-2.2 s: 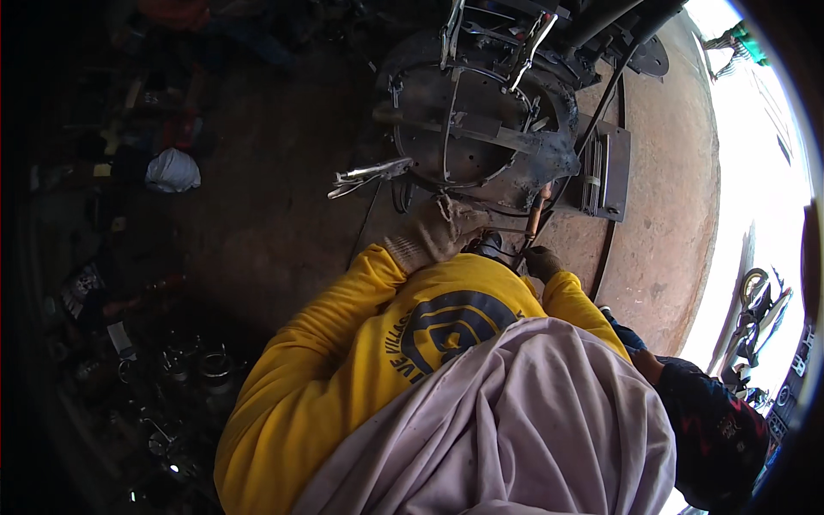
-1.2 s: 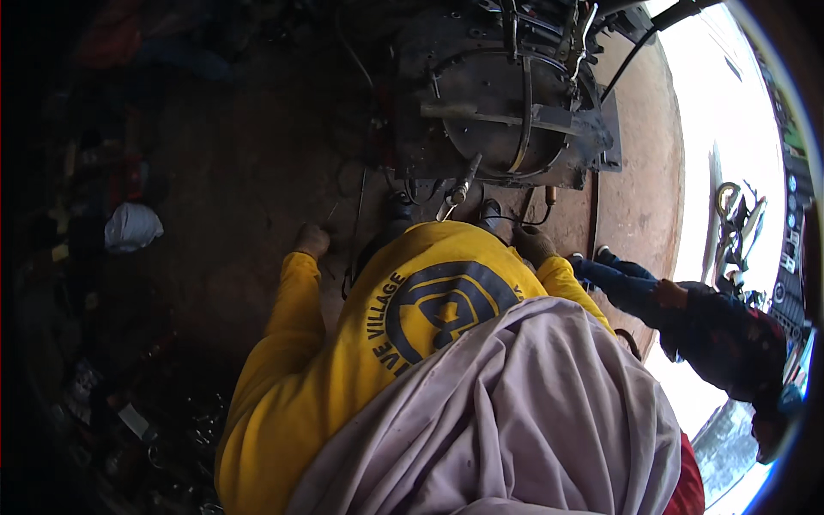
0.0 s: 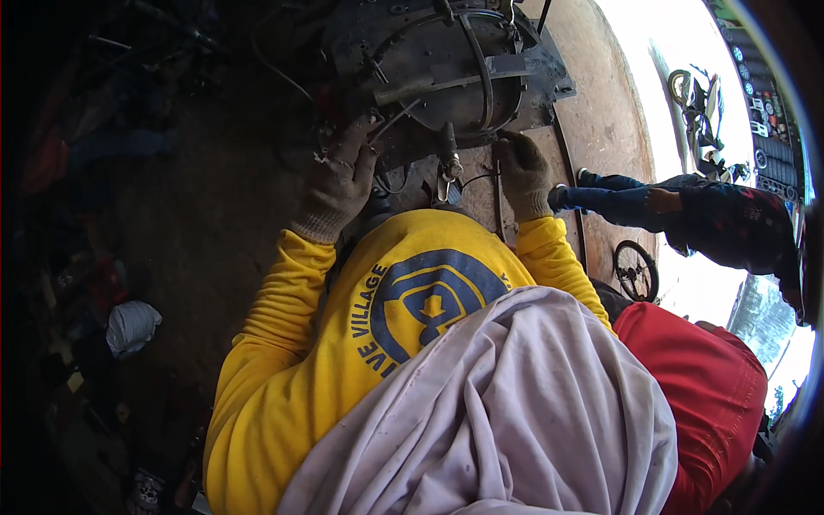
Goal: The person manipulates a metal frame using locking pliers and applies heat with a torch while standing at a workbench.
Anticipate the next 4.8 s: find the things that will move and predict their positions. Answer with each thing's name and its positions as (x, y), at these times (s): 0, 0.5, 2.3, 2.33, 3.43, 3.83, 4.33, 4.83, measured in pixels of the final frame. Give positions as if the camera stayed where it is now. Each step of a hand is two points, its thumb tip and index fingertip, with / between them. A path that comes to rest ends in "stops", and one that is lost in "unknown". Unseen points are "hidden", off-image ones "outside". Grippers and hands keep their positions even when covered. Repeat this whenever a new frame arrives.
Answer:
thin curved metal rod: (384, 126) (401, 115) (336, 62) (335, 62) (375, 13) (347, 35) (304, 20) (335, 40)
left hand: (371, 141)/(373, 127) (386, 127)/(394, 117) (331, 68)/(335, 63) (329, 64)/(331, 59) (369, 24)/(376, 17) (338, 36)/(349, 27) (305, 28)/(305, 24) (323, 42)/(330, 36)
right hand: (502, 143)/(501, 134) (492, 159)/(492, 152) (490, 186)/(490, 180) (489, 185)/(489, 180) (490, 189)/(490, 183) (488, 189)/(489, 183) (483, 183)/(484, 178) (481, 190)/(483, 184)

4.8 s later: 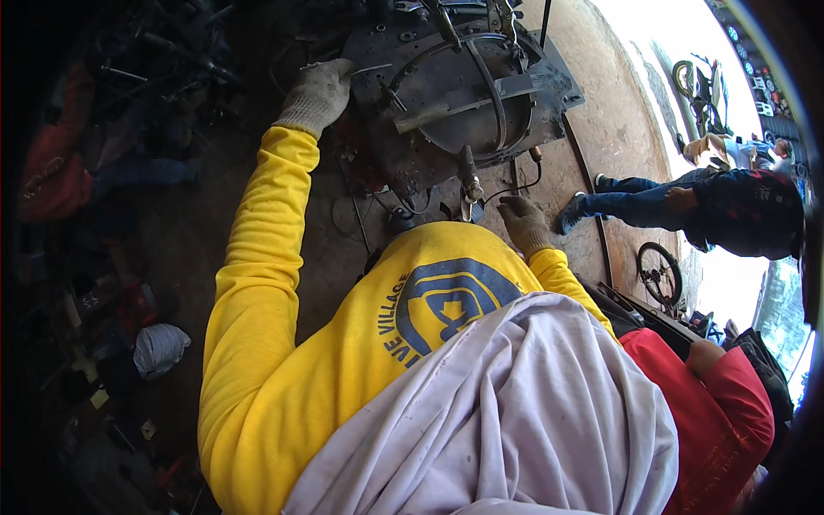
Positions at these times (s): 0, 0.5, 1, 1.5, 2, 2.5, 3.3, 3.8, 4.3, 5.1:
thin curved metal rod: (352, 71) (342, 53) (337, 60) (351, 79) (345, 74) (357, 88) (381, 122) (369, 96) (537, 80) hidden
left hand: (341, 73)/(346, 66) (339, 61)/(342, 56) (339, 69)/(341, 64) (339, 79)/(340, 77) (336, 78)/(335, 74) (339, 113)/(346, 95) (366, 145)/(369, 136) (362, 136)/(354, 118) (553, 129)/(516, 100) (531, 120)/(539, 103)

